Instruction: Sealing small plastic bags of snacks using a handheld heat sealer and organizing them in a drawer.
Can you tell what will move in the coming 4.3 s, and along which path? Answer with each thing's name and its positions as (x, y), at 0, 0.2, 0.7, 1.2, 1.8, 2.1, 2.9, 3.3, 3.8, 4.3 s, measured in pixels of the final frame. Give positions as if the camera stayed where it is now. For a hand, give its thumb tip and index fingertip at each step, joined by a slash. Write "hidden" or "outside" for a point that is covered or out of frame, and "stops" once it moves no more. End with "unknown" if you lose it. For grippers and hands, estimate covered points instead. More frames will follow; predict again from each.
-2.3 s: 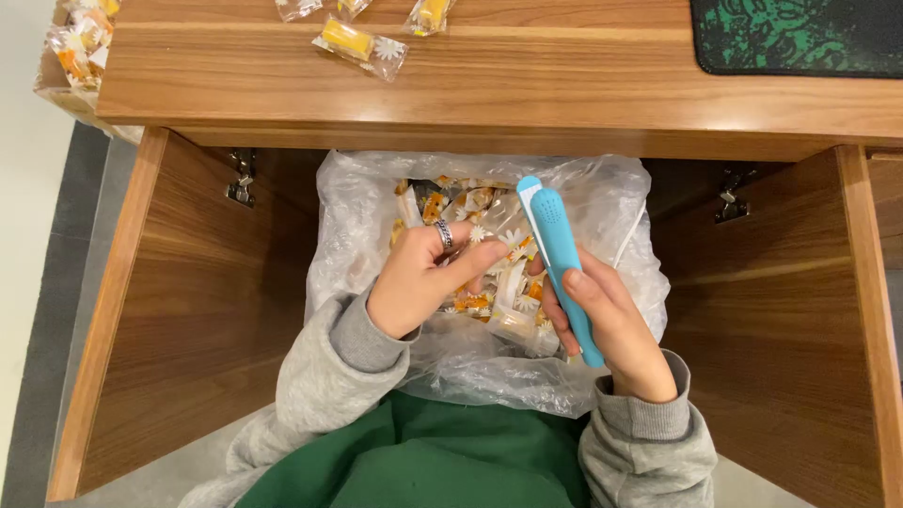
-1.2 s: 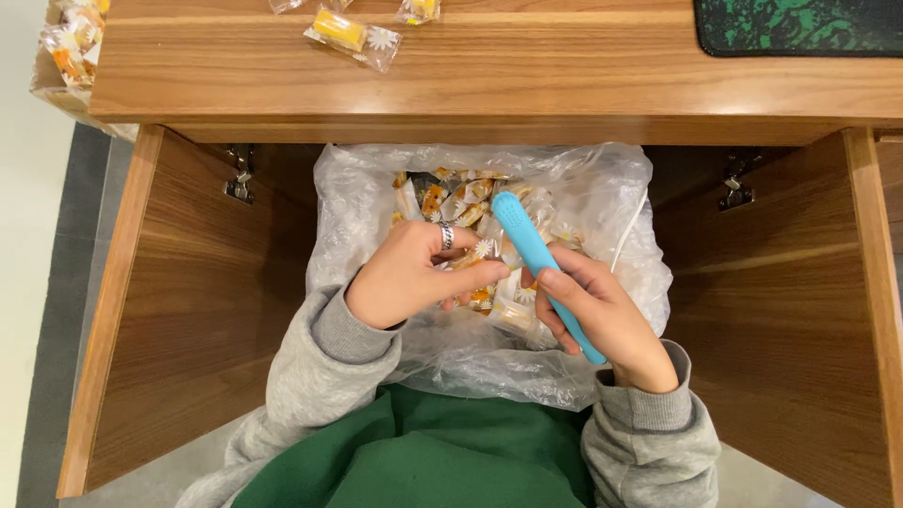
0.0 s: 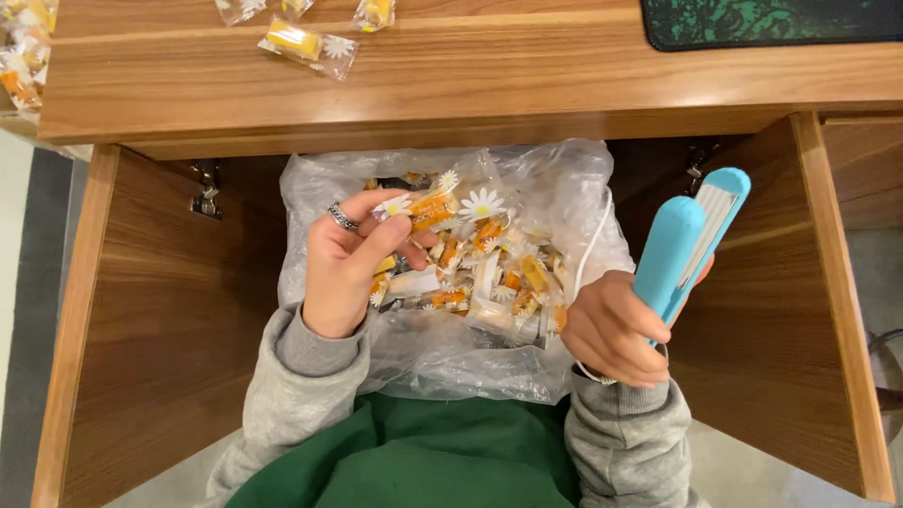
blue handheld heat sealer: (683, 257) (682, 261) (542, 247) (538, 250) (562, 241) (567, 241) (560, 241) (526, 252) (504, 272) (504, 271)
orange snack in daisy wrapper: (437, 209) (442, 212) (456, 220) (463, 229) (392, 106) (344, 40) stops
left hand: (401, 222)/(408, 195) (408, 226)/(413, 199) (431, 235)/(430, 212) (442, 240)/(441, 218) (366, 129)/(362, 112) (432, 186)/(422, 141) (428, 264)/(419, 268) (425, 226)/(436, 192) (460, 261)/(441, 201) (459, 248)/(432, 190)
right hand: (716, 292)/(678, 334) (702, 314)/(671, 334) (566, 252)/(505, 260) (544, 246)/(513, 263) (581, 239)/(524, 244) (592, 236)/(525, 240) (584, 235)/(520, 241) (536, 247)/(497, 255) (503, 273)/(489, 291) (504, 276)/(491, 294)

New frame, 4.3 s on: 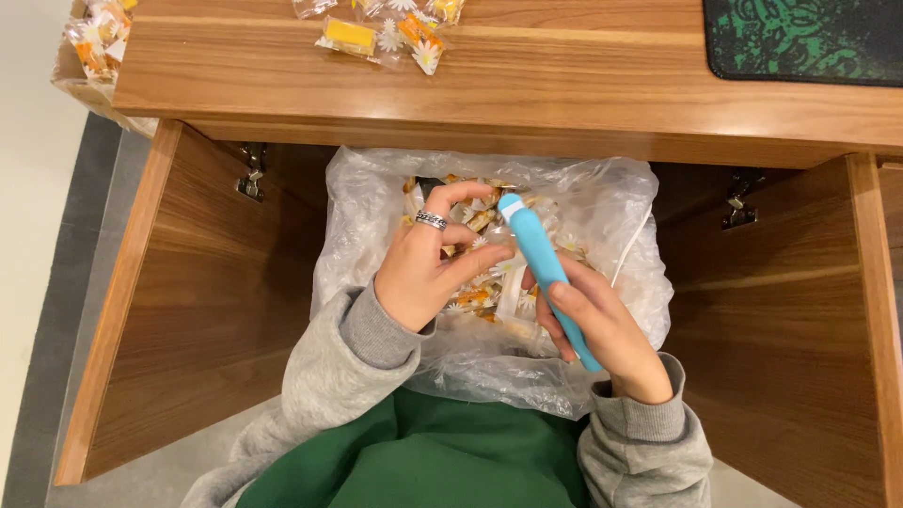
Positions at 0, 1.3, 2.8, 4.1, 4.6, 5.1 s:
blue handheld heat sealer: (549, 278) (552, 281) (550, 278) (590, 253) (602, 249) (592, 244)
yellow snack in daisy wrapper: (483, 251) (487, 257) (487, 253) (406, 66) stops
orange snack in white-backed daisy wrapper: hidden hidden hidden hidden (517, 244) (499, 229)
left hand: (507, 251)/(486, 191) (509, 267)/(501, 204) (508, 262)/(492, 207) (534, 302)/(494, 291) (513, 258)/(509, 265) (506, 240)/(510, 219)
right hand: (550, 283)/(532, 300) (552, 277)/(529, 289) (550, 274)/(530, 291) (603, 254)/(552, 253) (618, 248)/(561, 248) (558, 266)/(559, 241)

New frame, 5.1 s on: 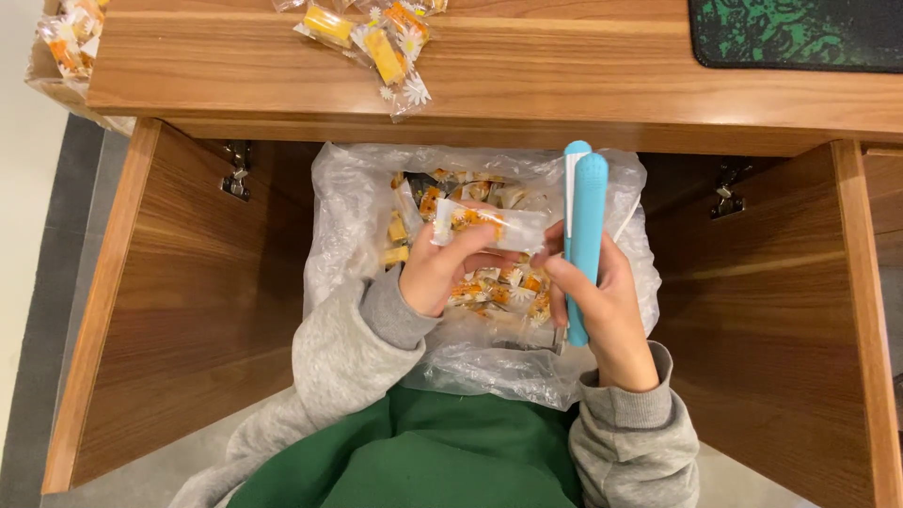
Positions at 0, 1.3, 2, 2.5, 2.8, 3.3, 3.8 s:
blue handheld heat sealer: (581, 240) (603, 231) (547, 265) (544, 276) (559, 271) (588, 260) (578, 260)
orange snack in white-backed daisy wrapper: (488, 226) (507, 263) (494, 241) (486, 254) (487, 253) (518, 227) (505, 240)
left hand: (496, 237)/(499, 215) (521, 251)/(522, 256) (493, 228)/(493, 237) (498, 242)/(495, 254) (475, 207)/(490, 222) (473, 243)/(499, 204) (498, 257)/(505, 228)
right hand: (548, 262)/(549, 236) (539, 265)/(567, 227) (550, 272)/(517, 267) (538, 273)/(521, 288) (560, 266)/(532, 277) (595, 252)/(554, 264) (582, 253)/(547, 266)

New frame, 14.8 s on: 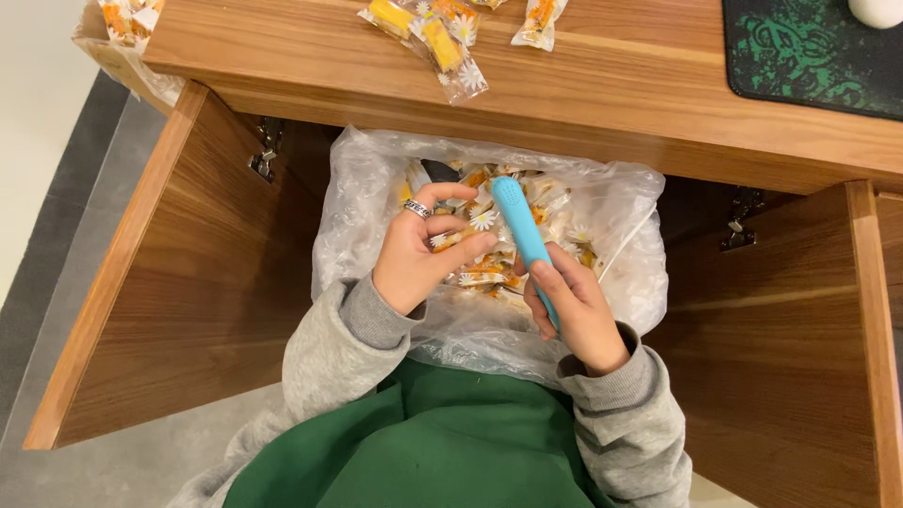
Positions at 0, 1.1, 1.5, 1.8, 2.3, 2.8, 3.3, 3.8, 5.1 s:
blue handheld heat sealer: (528, 250) (562, 244) (564, 246) (551, 248) (552, 246) (555, 242) (593, 235) (597, 229) (542, 245)
orange snack in daisy wrapper: (470, 230) (498, 218) (505, 218) (492, 223) (489, 222) (490, 207) hidden hidden hidden
left hand: (489, 240)/(472, 196) (462, 217)/(440, 196) (465, 221)/(447, 190) (487, 236)/(477, 195) (485, 231)/(470, 199) (488, 219)/(471, 190) (503, 32)/(466, 49) (445, 273)/(437, 245) (485, 230)/(467, 182)
right hand: (539, 264)/(518, 274) (570, 249)/(542, 258) (572, 249)/(541, 260) (562, 252)/(530, 263) (564, 255)/(529, 260) (563, 251)/(533, 252) (598, 248)/(555, 240) (604, 242)/(559, 237) (553, 265)/(519, 257)

